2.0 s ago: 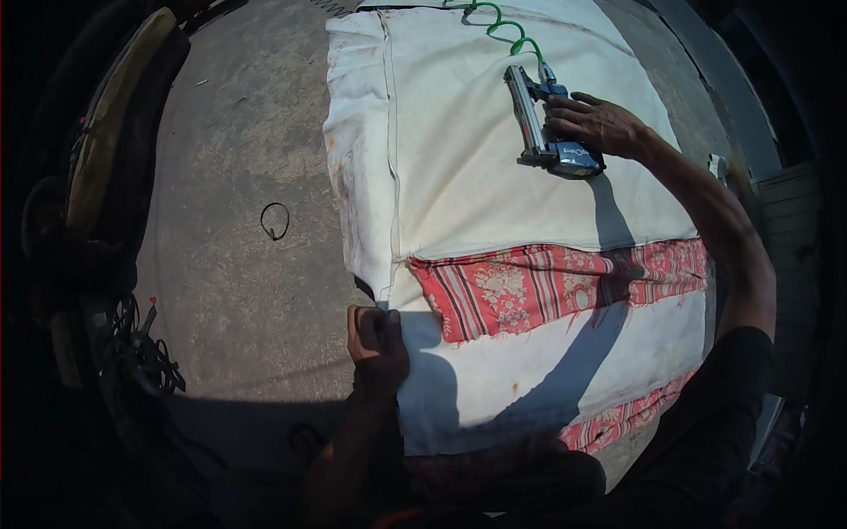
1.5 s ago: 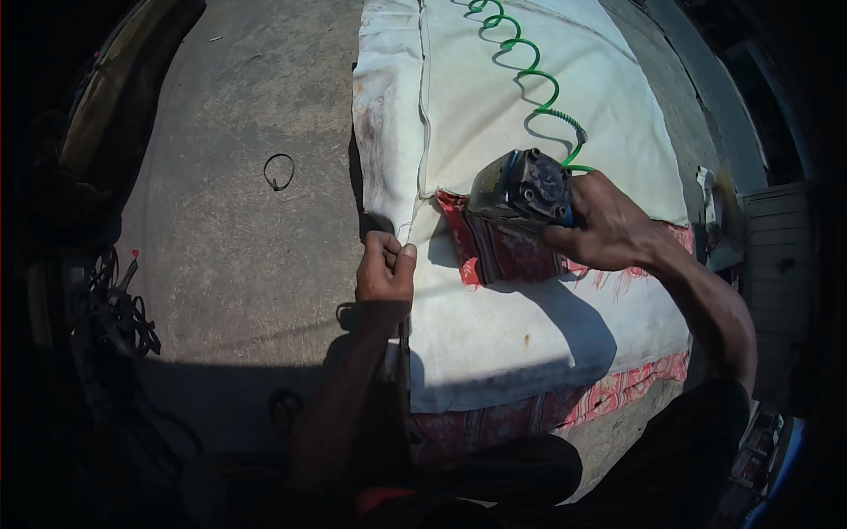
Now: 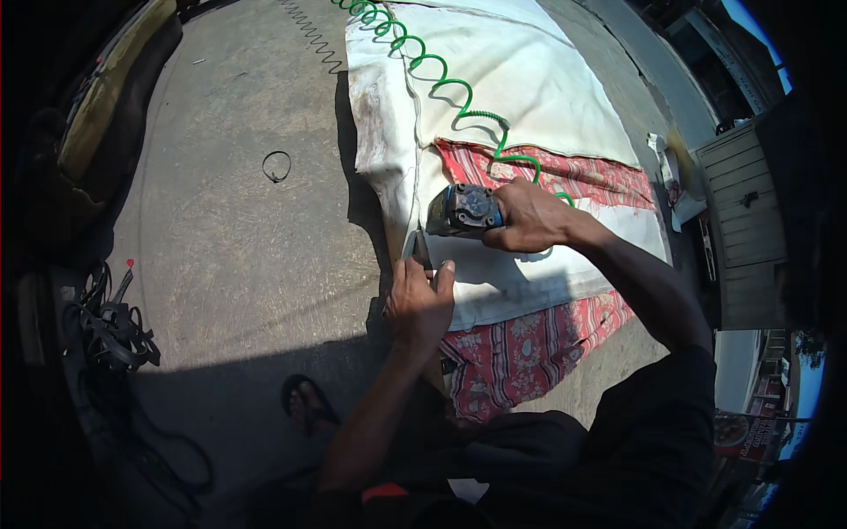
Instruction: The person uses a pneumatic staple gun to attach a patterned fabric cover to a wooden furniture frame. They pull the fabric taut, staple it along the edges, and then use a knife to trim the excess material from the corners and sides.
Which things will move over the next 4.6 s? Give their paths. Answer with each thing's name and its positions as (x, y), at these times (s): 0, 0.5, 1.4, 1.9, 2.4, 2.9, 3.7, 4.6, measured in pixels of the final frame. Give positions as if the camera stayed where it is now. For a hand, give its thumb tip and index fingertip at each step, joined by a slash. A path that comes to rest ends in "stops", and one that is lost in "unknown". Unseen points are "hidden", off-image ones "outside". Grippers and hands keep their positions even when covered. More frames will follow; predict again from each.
blue pneumatic staple gun: (466, 212) (457, 226) (467, 277) (467, 298) (475, 294) (488, 320) (486, 358) (485, 392)
green coiled air hose: (443, 82) (443, 83) (468, 132) (463, 145) (472, 145) (473, 162) (486, 176) (505, 182)
white and red patterned fabric cover: (503, 126) (511, 124) (522, 122) (513, 125) (513, 124) (504, 129) (511, 133) (526, 134)
left hand: (445, 265)/(426, 273) (427, 267)/(421, 272) (453, 320)/(440, 338) (448, 362)/(439, 374) (445, 360)/(437, 372) (469, 403)/(457, 418) (440, 427)/(442, 424) (434, 423)/(437, 412)
right hand: (492, 238)/(497, 225) (483, 248)/(487, 236) (493, 296)/(492, 282) (488, 319)/(491, 303) (496, 315)/(499, 301) (510, 341)/(510, 326) (517, 365)/(489, 340) (521, 404)/(507, 377)

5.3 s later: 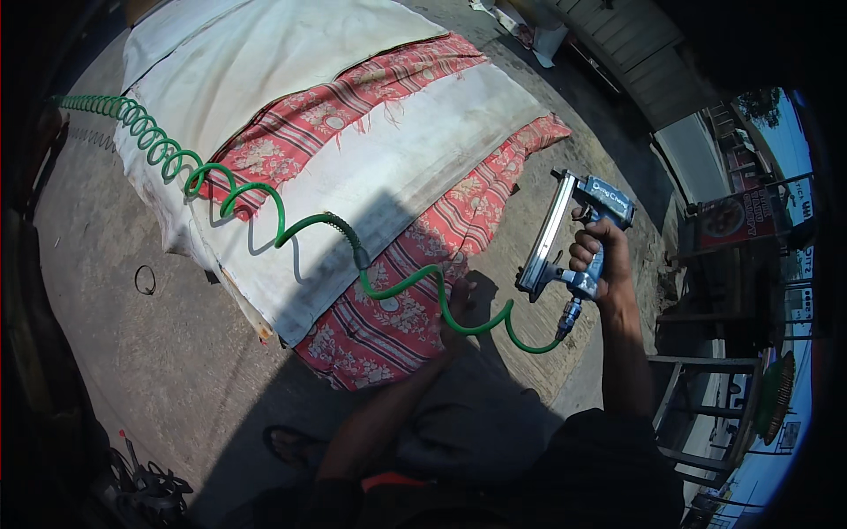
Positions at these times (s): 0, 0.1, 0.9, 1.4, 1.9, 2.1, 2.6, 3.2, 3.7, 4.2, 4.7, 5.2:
blue pneumatic staple gun: (582, 227) (579, 245) (514, 254) (493, 242) (469, 271) (474, 267) (466, 287) (467, 225) (356, 218) (346, 199) (295, 120) (291, 182)
green coiled air hose: (245, 198) (246, 233) (272, 252) (268, 225) (251, 245) (248, 235) (242, 253) (125, 207) (58, 253) (67, 238) (43, 233) (78, 185)
white and red patterned fabric cover: (291, 79) (291, 71) (291, 74) (276, 78) (265, 86) (274, 78) (266, 95) (266, 59) stops
left hand: (454, 285)/(464, 272) (453, 277)/(466, 264) (460, 279)/(471, 283) (458, 290)/(467, 293) (452, 305)/(460, 307) (450, 313)/(457, 314) (444, 326)/(451, 325) (392, 418)/(393, 401) (312, 298)/(241, 212) (195, 360)/(177, 354) (48, 396)/(46, 392) unknown
right hand: (590, 228)/(577, 219) (580, 250)/(569, 241) (519, 277)/(526, 282) (481, 259)/(487, 265) (453, 283)/(469, 290) (458, 278)/(476, 288) (455, 306)/(465, 301) (472, 247)/(454, 245) (387, 243)/(380, 276) (385, 215)/(356, 200) (307, 168)/(313, 182) (301, 182)/(305, 205)

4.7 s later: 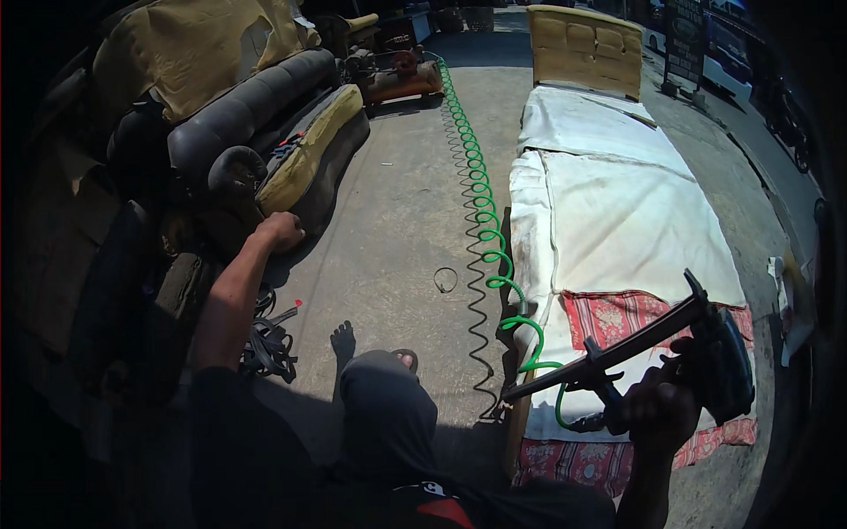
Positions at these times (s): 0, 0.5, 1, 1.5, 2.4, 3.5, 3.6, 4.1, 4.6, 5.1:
blue pneumatic staple gun: (675, 360) (626, 363) (609, 350) (562, 312) (579, 428) outside outside hidden outside outside
green coiled air hose: (487, 218) (459, 175) (466, 167) (446, 171) (448, 195) (472, 214) (474, 217) (623, 366) (663, 385) (652, 374)
left hand: (300, 233)/(297, 227) (276, 165)/(267, 162) (296, 152)/(294, 149) (299, 99)/(310, 96) (558, 344)/(574, 339) (587, 207)/(615, 276) (593, 203)/(624, 262) (717, 383)/(704, 435) (717, 459)/(725, 436) (712, 447)/(713, 443)
right hand: (664, 387)/(657, 391) (632, 369)/(623, 383) (625, 351)/(620, 358) (553, 319)/(564, 294) (516, 427)/(553, 383) outside unknown

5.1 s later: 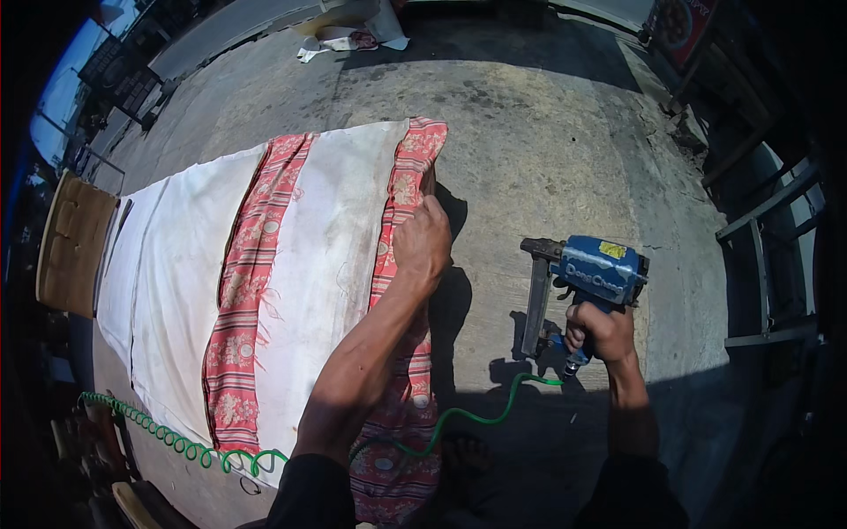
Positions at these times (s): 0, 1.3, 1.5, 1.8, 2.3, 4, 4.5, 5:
blue pneumatic staple gun: (582, 280) (437, 172) (431, 195) (418, 199) (418, 210) (410, 335) (542, 181) (443, 122)
green coiled air hose: (232, 460) (252, 425) (256, 427) (257, 427) (251, 433) (261, 457) (255, 417) (241, 381)
white and red patterned fabric cover: (192, 278) (204, 275) (206, 278) (203, 279) (198, 286) (201, 292) (195, 286) (202, 269)
left hand: (431, 213)/(426, 212) (454, 228)/(452, 232) (461, 246)/(458, 245) (467, 245)/(465, 240) (486, 297)/(472, 299) (505, 359)/(499, 351) (443, 181)/(423, 148) (456, 202)/(446, 189)
right hand: (575, 308)/(566, 296) (457, 189)/(476, 183) (453, 206)/(468, 196) (445, 216)/(457, 204) (444, 231)/(460, 220) (447, 357)/(464, 338) (543, 198)/(557, 205) (462, 137)/(480, 133)

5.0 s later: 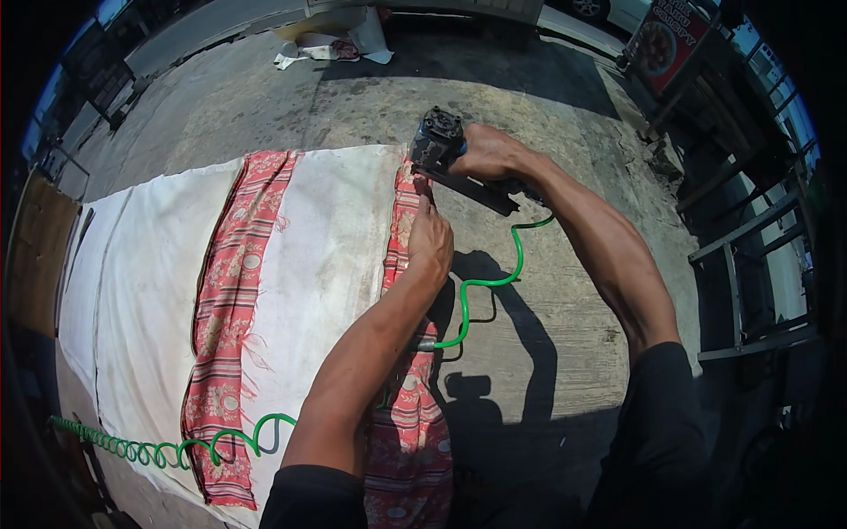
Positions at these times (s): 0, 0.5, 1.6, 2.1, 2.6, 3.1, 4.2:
blue pneumatic staple gun: (443, 151) (447, 157) (429, 393) hidden (99, 472) (91, 471) (102, 404)
green coiled air hose: (228, 440) (238, 432) (146, 512) (97, 473) hidden (79, 459) (102, 443)
white and red patterned fabric cover: (165, 298) (165, 293) (178, 335) (178, 335) (160, 336) (124, 352) (125, 344)
left hand: (445, 234)/(434, 220) (454, 250)/(445, 241) outside (150, 481)/(161, 485) (126, 416)/(139, 418) (106, 421)/(121, 427) (124, 407)/(140, 412)
right hand: (464, 170)/(481, 165) (468, 175)/(482, 171) (420, 406)/(432, 413) unknown

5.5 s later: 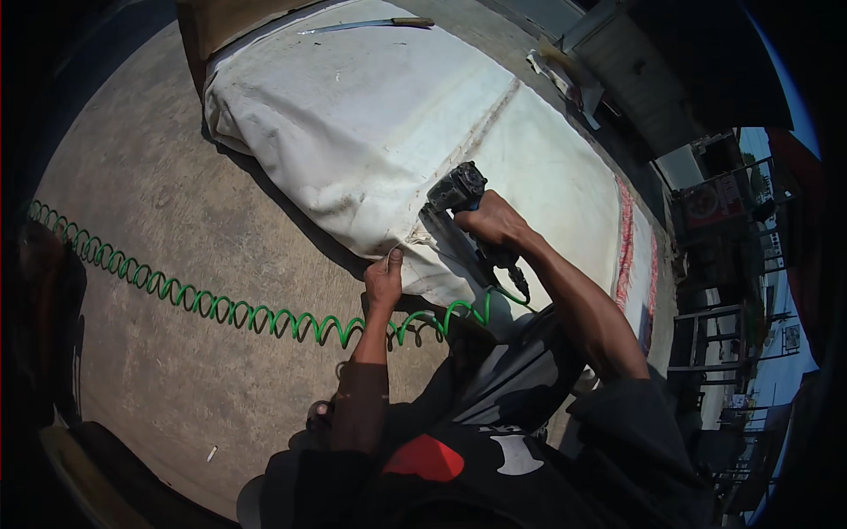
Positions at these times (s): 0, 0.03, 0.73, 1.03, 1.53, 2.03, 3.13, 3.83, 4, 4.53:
blue pneumatic staple gun: (459, 201) (461, 196) (626, 295) (599, 364) (574, 353) (559, 332) (498, 282) (558, 307) (626, 349) (594, 424)
green coiled air hose: (271, 321) (272, 315) (365, 364) (396, 356) (365, 362) (357, 355) (329, 353) (337, 362) (371, 372) (556, 454)
white and red patterned fabric cover: (536, 179) (540, 174) (541, 222) (550, 242) (540, 244) (533, 232) (529, 212) (535, 215) (547, 228) (592, 276)
left hand: (398, 251)/(394, 268) (400, 251)/(396, 267) (470, 335)/(489, 334) (488, 359)/(478, 368) (490, 340)/(475, 360) (497, 342)/(484, 351) (487, 361)/(488, 350) (504, 346)/(501, 338) (509, 335)/(502, 345) (560, 387)/(546, 400)
right hand: (462, 221)/(476, 229) (463, 221)/(476, 228) (619, 309)/(618, 318) (596, 370)/(591, 376) (573, 362)/(568, 366) (557, 346)/(552, 351) (503, 303)/(506, 305) (556, 321)/(558, 328) (615, 364)/(609, 377) (589, 429)/(586, 423)

